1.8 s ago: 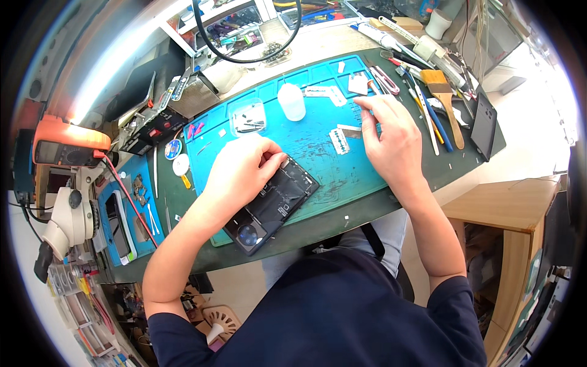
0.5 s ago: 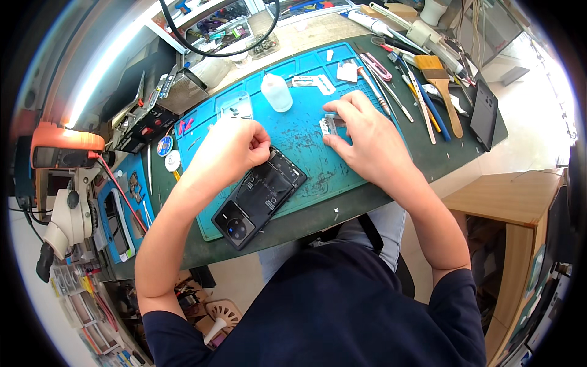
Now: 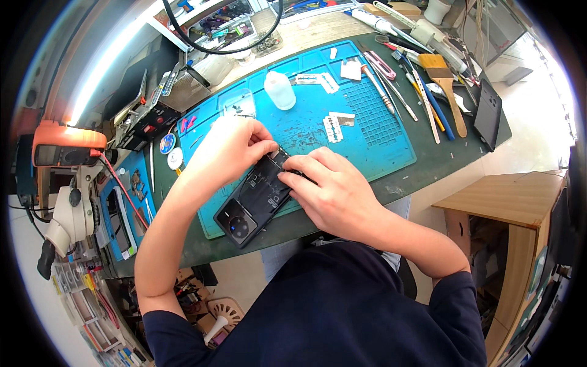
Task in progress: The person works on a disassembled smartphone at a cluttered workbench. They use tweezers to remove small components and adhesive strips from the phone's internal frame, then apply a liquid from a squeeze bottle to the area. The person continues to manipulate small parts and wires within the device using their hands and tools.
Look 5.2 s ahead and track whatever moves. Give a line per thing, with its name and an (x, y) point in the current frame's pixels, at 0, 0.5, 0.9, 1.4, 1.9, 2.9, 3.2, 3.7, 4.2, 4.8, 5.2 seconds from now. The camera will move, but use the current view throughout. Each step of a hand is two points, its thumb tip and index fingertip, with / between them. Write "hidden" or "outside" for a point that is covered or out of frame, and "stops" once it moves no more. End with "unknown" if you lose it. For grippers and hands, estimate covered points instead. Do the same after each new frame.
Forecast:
black smartphone with back cover removed: (260, 197) (259, 196) (259, 196) (259, 194) (258, 195) (241, 204) (236, 206) (218, 210) (168, 231) (141, 251) (139, 251)
wide wooden paintbrush: (444, 84) (444, 84) (444, 84) (444, 84) (444, 84) (444, 84) (444, 84) (448, 84) (314, 129) (292, 140) (307, 136)
left hand: (272, 147)/(266, 148) (268, 147)/(261, 144) (264, 147)/(259, 143) (230, 100)/(227, 102) (242, 124)/(240, 110) (239, 235)/(237, 171) (233, 236)/(231, 170) (218, 242)/(214, 172) (166, 267)/(150, 197) (142, 287)/(122, 225) (140, 287)/(121, 224)
right hand: (299, 192)/(288, 176) (303, 199)/(289, 175) (302, 199)/(289, 175) (303, 199)/(290, 175) (304, 199)/(290, 178) (253, 126)/(259, 121) (242, 113)/(241, 112) (460, 114)/(464, 99) (368, 171)/(341, 147) (345, 168)/(324, 159) (343, 154)/(329, 153)

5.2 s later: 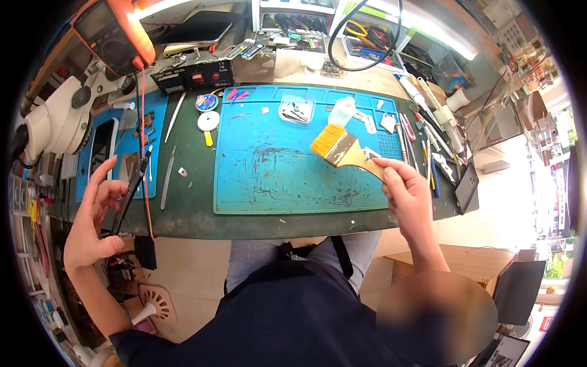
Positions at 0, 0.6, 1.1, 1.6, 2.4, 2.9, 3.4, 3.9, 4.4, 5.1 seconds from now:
black smartphone with back cover removed: (128, 197) (232, 178) (295, 179) stops
wide wooden paintbrush: (352, 156) (387, 169) (418, 158) stops
left hand: (121, 241)/(114, 158) (221, 216)/(231, 135) (284, 191)/(304, 156) (303, 169)/(307, 159) (301, 168)/(304, 163) (303, 163)/(304, 159) (304, 164)/(304, 158) (301, 162)/(302, 157) (298, 153)/(299, 149) (282, 109)/(283, 103)
right hand: (373, 179)/(358, 176) (413, 189)/(402, 183) (423, 177)/(433, 168) (362, 141)/(367, 114) (364, 133)/(365, 118) (366, 132)/(365, 119) (367, 131)/(366, 119) (369, 130)/(368, 116) (369, 131)/(367, 116) (363, 133)/(363, 121)

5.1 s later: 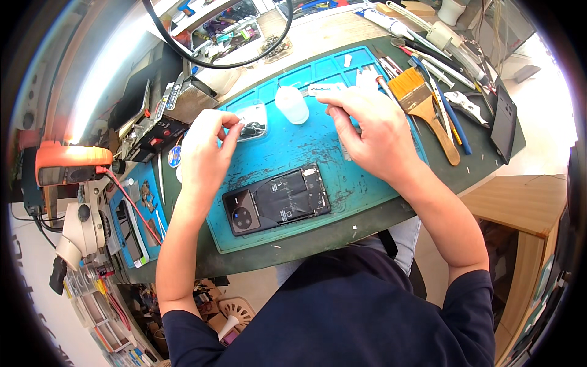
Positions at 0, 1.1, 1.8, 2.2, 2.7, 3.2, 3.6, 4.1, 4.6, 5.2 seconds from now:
left hand: (239, 127)/(237, 121) (283, 177)/(283, 171) (284, 171)/(282, 165) (287, 171)/(283, 165) (288, 169)/(282, 166) (252, 133)/(250, 131) (234, 115)/(236, 107) (295, 171)/(297, 163) (295, 173)/(293, 166) (292, 173)/(291, 167)
right hand: (335, 113)/(325, 100) (334, 113)/(326, 101) (333, 114)/(327, 104) (333, 115)/(327, 107) (323, 164)/(310, 161) (322, 166)/(316, 163) (321, 165)/(314, 160) (328, 142)/(317, 136) stops

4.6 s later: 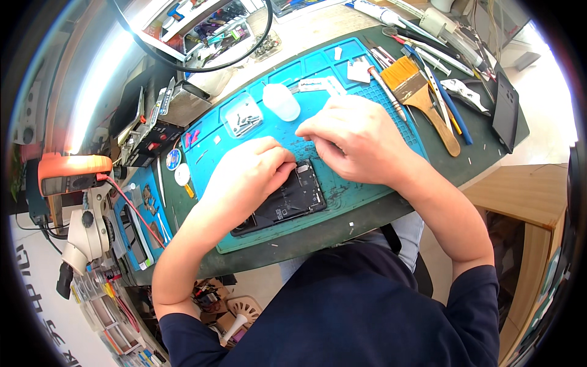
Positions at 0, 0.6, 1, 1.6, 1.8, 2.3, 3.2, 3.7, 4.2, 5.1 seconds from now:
left hand: (290, 170)/(288, 163) (287, 170)/(285, 165) (286, 168)/(285, 161) (287, 168)/(283, 163) (287, 165)/(283, 162) (279, 154)/(274, 151) (239, 122)/(238, 118) (292, 166)/(291, 161) stops

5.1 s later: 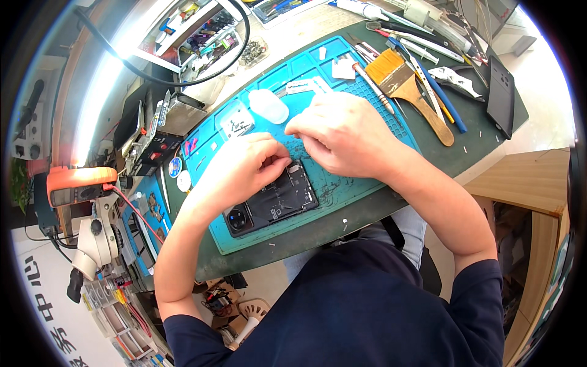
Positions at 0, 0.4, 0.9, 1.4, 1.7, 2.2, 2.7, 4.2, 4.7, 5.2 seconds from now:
left hand: (284, 166)/(281, 161) (286, 167)/(277, 163) (276, 153)/(271, 151) (223, 121)/(220, 118) (226, 125)/(223, 123) (270, 177)/(268, 170) (268, 174)/(265, 172) (267, 173)/(265, 168) (267, 172)/(264, 170) (267, 174)/(262, 171)

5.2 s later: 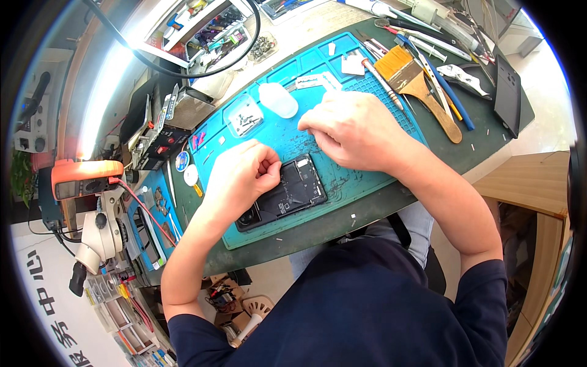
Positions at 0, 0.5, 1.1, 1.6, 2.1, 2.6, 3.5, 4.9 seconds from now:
black smartphone with back cover removed: (279, 193) (279, 193) (279, 193) (279, 193) (279, 193) (279, 193) (279, 193) (291, 197)
left hand: (276, 168)/(270, 166) (273, 166)/(269, 164) (272, 163)/(266, 161) (271, 166)/(270, 162) (271, 167)/(268, 163) (234, 119)/(231, 114) (232, 174)/(232, 178) (269, 231)/(249, 190)
right hand: (316, 132)/(308, 127) (316, 133)/(308, 128) (316, 132)/(308, 127) (318, 132)/(308, 127) (316, 132)/(307, 127) (317, 132)/(308, 127) (333, 86)/(325, 78) (328, 151)/(314, 144)

